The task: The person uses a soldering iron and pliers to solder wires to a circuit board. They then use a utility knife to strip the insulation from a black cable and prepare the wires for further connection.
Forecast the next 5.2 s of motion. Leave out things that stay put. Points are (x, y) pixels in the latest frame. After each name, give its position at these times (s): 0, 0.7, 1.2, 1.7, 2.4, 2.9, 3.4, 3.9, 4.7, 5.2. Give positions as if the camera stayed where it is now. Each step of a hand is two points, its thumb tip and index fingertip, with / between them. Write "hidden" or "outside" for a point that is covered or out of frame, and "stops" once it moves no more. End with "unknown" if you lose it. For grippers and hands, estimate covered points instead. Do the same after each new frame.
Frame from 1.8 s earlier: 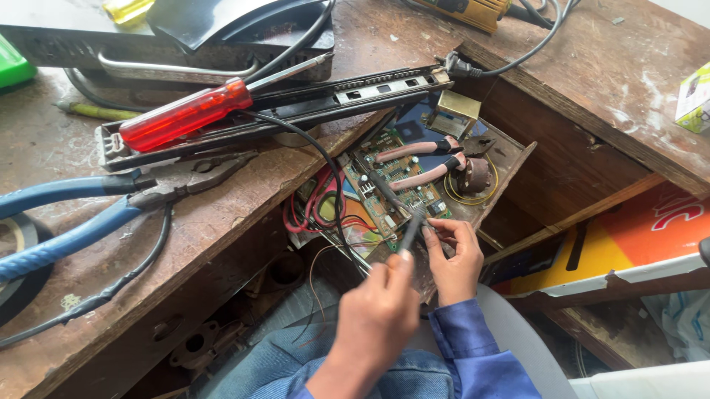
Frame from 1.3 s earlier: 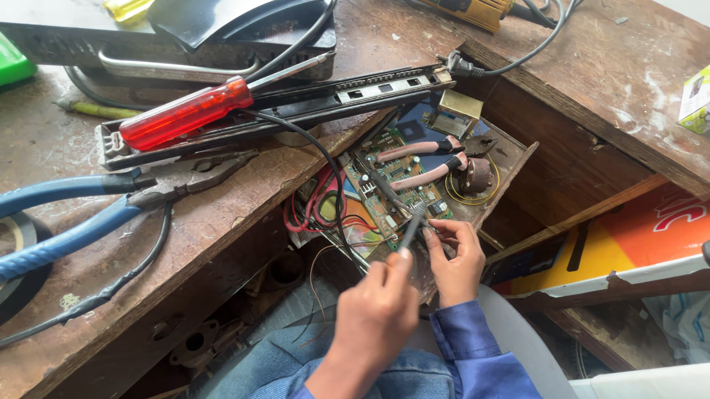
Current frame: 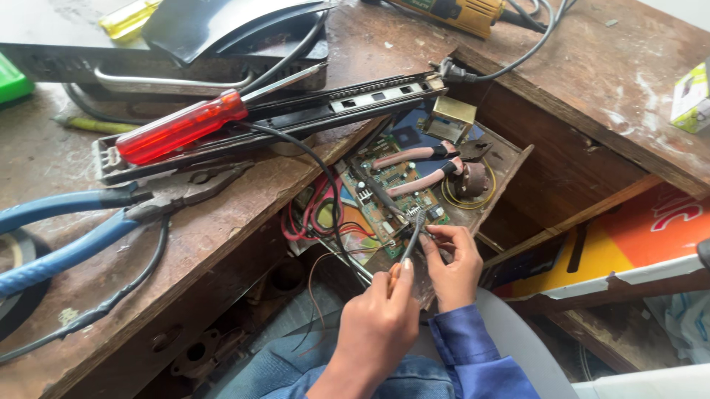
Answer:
gray metal file with orange handle: (413, 242) (413, 244) (411, 242) (397, 236) (407, 239) (395, 230) (412, 246) (417, 247) (407, 242) (403, 238)

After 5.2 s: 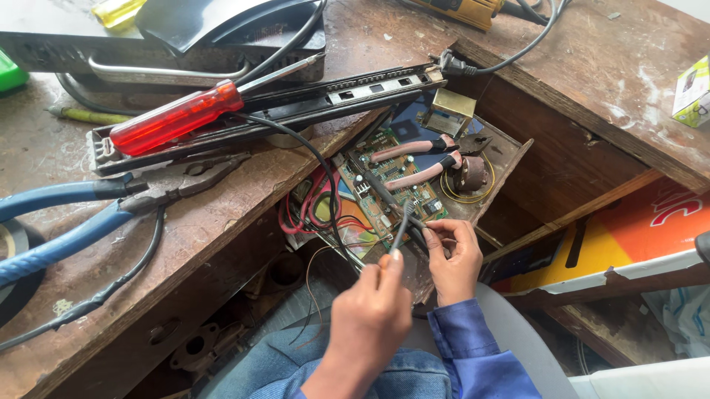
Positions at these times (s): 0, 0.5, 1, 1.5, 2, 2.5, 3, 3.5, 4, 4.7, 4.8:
gray metal file with orange handle: (401, 232) (417, 246) (395, 231) (415, 244) (411, 239) (400, 232) (407, 241) (403, 234) (391, 229) (404, 234) (414, 240)

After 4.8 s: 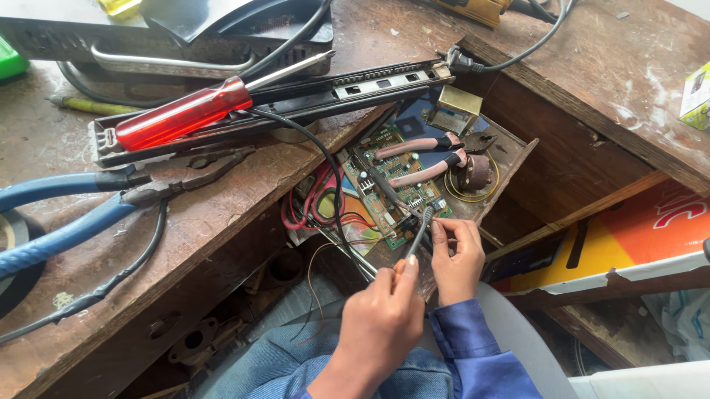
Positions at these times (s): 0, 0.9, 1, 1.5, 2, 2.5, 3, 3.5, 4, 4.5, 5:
gray metal file with orange handle: (418, 238) (416, 237) (425, 244) (420, 239) (404, 228) (416, 235) (412, 232) (408, 230) (417, 237) (399, 224) (416, 236)

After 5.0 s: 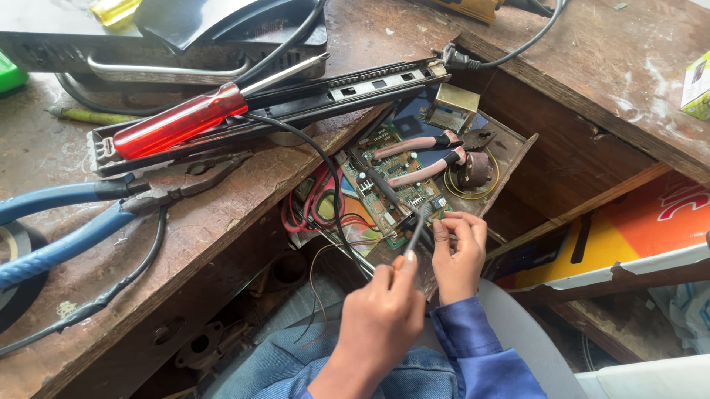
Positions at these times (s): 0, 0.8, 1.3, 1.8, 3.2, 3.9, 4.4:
gray metal file with orange handle: (416, 235) (415, 234) (404, 227) (418, 233) (415, 235) (408, 230) (409, 230)

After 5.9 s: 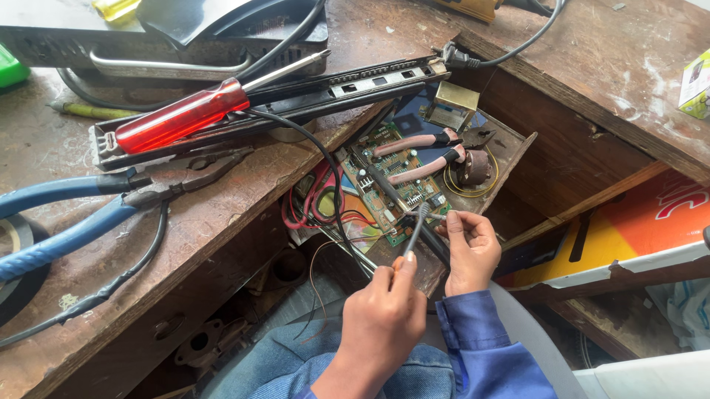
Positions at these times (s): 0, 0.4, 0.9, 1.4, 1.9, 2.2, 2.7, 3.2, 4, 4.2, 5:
gray metal file with orange handle: (415, 235) (396, 229) (394, 230) (402, 228) (396, 227) (401, 229) (395, 227) (393, 227) (410, 231) (401, 228) (411, 223)
left hand: (409, 285)/(404, 252) (403, 282)/(396, 251) (400, 281)/(394, 249) (403, 281)/(398, 249) (401, 283)/(396, 249) (404, 286)/(397, 250) (398, 280)/(390, 247) (400, 280)/(393, 246) (406, 282)/(404, 253) (404, 285)/(402, 252) (401, 280)/(393, 243)

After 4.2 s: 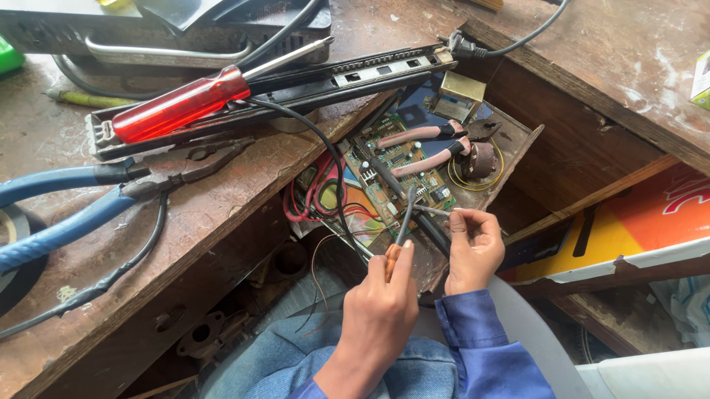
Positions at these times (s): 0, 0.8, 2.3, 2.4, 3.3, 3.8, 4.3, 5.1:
gray metal file with orange handle: (405, 222) (415, 217) (428, 230) (415, 223) (423, 226) (418, 223) (429, 230) (412, 220)
right hand: (452, 215)/(461, 212) (457, 212)/(463, 211) (454, 212)/(462, 212) (453, 213)/(462, 213) (452, 217)/(460, 219) (446, 215)/(453, 215) (441, 217)/(450, 208) (434, 221)/(451, 207)

